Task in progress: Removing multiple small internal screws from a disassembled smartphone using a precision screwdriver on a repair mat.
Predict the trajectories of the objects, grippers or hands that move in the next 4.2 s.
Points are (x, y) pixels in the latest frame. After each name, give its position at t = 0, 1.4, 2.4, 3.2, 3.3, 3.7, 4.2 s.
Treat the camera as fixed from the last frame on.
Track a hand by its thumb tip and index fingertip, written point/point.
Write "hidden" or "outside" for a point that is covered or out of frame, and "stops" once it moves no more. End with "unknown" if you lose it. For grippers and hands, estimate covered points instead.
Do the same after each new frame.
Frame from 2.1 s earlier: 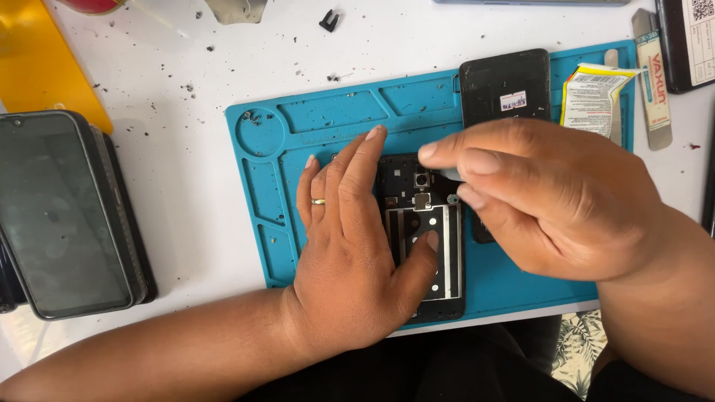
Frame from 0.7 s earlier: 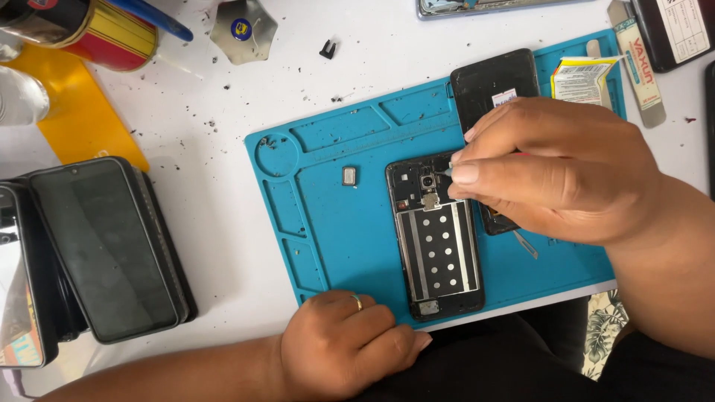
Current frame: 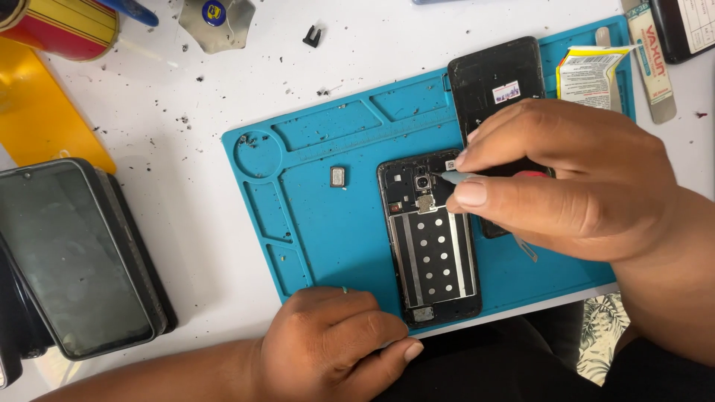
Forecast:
silver precision screwdriver with red cap: (469, 178) (441, 182) (638, 56) (637, 80) (634, 88) (578, 127) (520, 169)
tiny silver screw: hidden hidden hidden (521, 134) (507, 136) (457, 163) (431, 195)
left hand: (417, 342)/(403, 335) (419, 332)/(412, 328) (414, 333)/(414, 331) (412, 334)/(413, 327) (411, 333)/(412, 326) (407, 330)/(405, 330) (404, 329)/(400, 329)
right hand: (466, 197)/(466, 184) (464, 172)/(467, 182) (613, 67)/(603, 62) (600, 96)/(579, 87) (601, 104)/(566, 88) (547, 148)/(513, 121) (503, 176)/(527, 124)

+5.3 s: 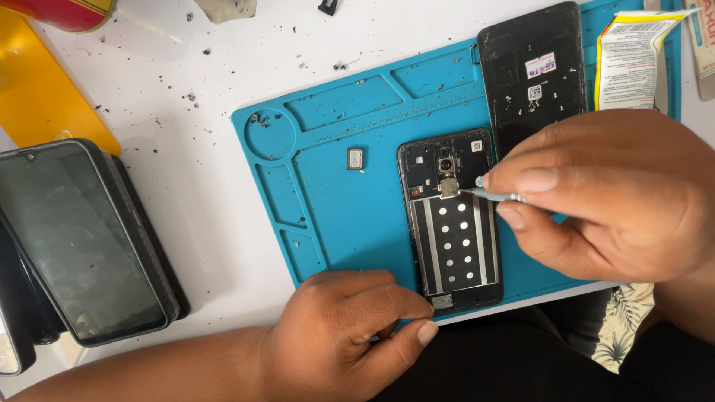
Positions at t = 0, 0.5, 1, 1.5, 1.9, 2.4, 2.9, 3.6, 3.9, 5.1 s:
silver precision screwdriver with red cap: (509, 198) (515, 213) (494, 203) (517, 213) (504, 211) (506, 214) (509, 218) outside (713, 59) (524, 111)
right hand: (514, 208)/(521, 164) (501, 238)/(499, 230) (502, 213)/(489, 187) (547, 240)/(489, 228) (491, 229)/(484, 232) (512, 219)/(489, 224) (489, 231)/(478, 243) outside/(657, 77) (668, 77)/(649, 70) (492, 128)/(566, 48)

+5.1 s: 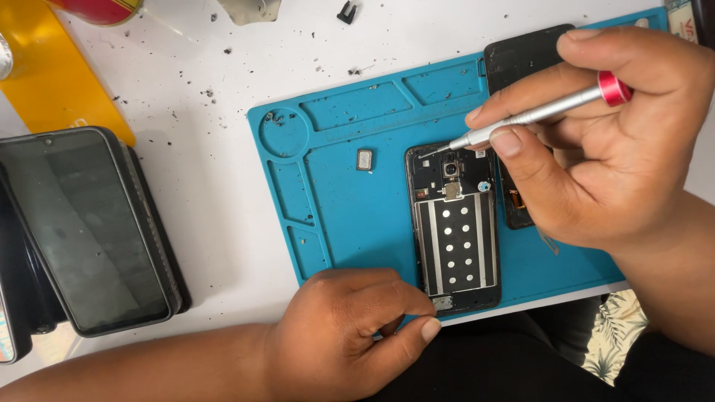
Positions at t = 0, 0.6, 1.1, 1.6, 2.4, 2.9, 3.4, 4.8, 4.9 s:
silver precision screwdriver with red cap: (534, 114) (544, 123) (516, 132) (511, 134) (445, 184) (419, 176) (415, 176) hidden hidden
tiny silver screw: (420, 157) (435, 170) (412, 172) (413, 175) (411, 173) hidden hidden hidden hidden
right hand: (503, 130)/(576, 56) (511, 132)/(569, 61) (486, 142)/(541, 84) (484, 142)/(535, 86) (450, 209)/(464, 175) (432, 195)/(449, 181) (447, 197)/(441, 189) (454, 195)/(430, 179) (426, 203)/(417, 189)

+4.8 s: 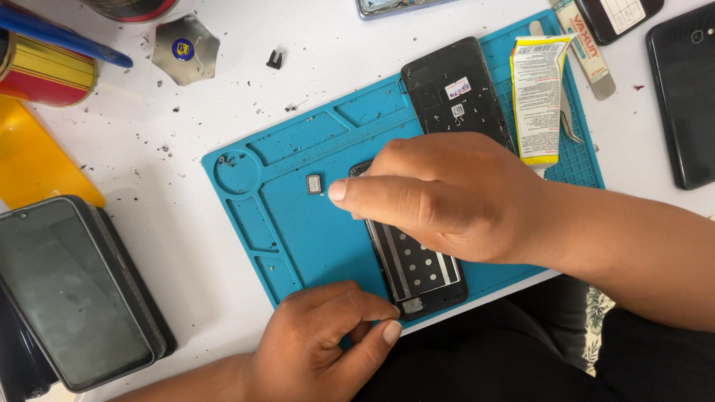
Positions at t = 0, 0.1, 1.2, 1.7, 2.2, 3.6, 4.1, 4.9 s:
silver precision screwdriver with red cap: hidden hidden hidden hidden hidden (537, 45) (524, 52) (479, 75)
tiny silver screw: hidden hidden hidden hidden hidden hidden (462, 122) (416, 159)
right hand: (394, 204)/(349, 195) (369, 215)/(339, 205) (383, 184)/(348, 197) (385, 192)/(340, 199) (378, 193)/(349, 198) (502, 58)/(495, 69) (496, 73)/(512, 31) (463, 82)/outside

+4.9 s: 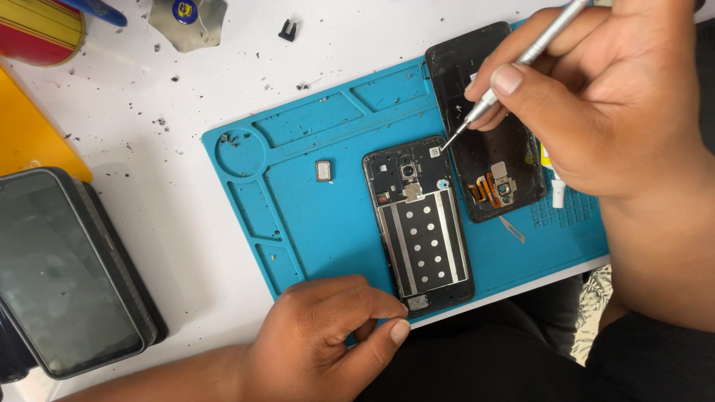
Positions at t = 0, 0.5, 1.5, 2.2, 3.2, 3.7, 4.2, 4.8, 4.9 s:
silver precision screwdriver with red cap: (523, 61) (480, 65) (457, 72) (458, 88) (448, 131) (413, 152) (411, 153) (408, 154) (394, 161)
tiny silver screw: (440, 151) (411, 155) (384, 156) (385, 158) (382, 158) hidden hidden hidden hidden
right hand: (501, 69)/outside (453, 76)/outside (425, 95)/(468, 0) (428, 107)/(472, 15) (423, 149)/(466, 66) (406, 176)/(416, 118) (402, 170)/(398, 171) (406, 162)/(395, 125) (395, 171)/(398, 141)

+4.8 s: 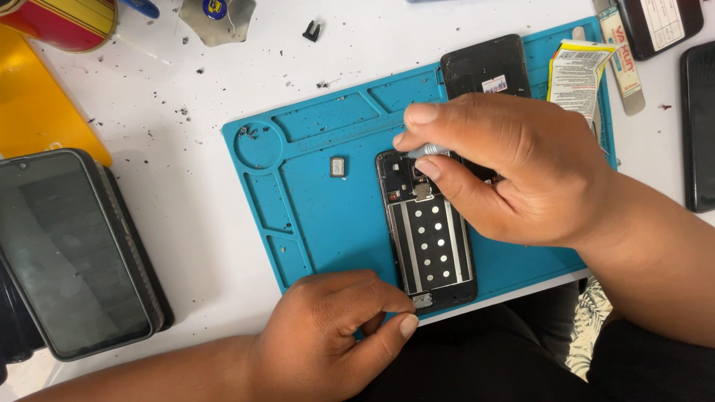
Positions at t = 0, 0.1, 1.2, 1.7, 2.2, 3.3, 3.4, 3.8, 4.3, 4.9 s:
silver precision screwdriver with red cap: (430, 150) (416, 156) (412, 159) (417, 157) (493, 118) (565, 52) (561, 52) (562, 52) (571, 58) (534, 81)
tiny silver screw: hidden hidden hidden hidden hidden (478, 108) (478, 108) (475, 108) (465, 125) (450, 142)
right hand: (425, 159)/(423, 120) (414, 168)/(424, 135) (430, 157)/(416, 137) (424, 160)/(421, 135) (452, 146)/(522, 38) (525, 66)/outside (521, 65)/outside (525, 57)/outside (527, 68)/outside (494, 96)/(557, 8)

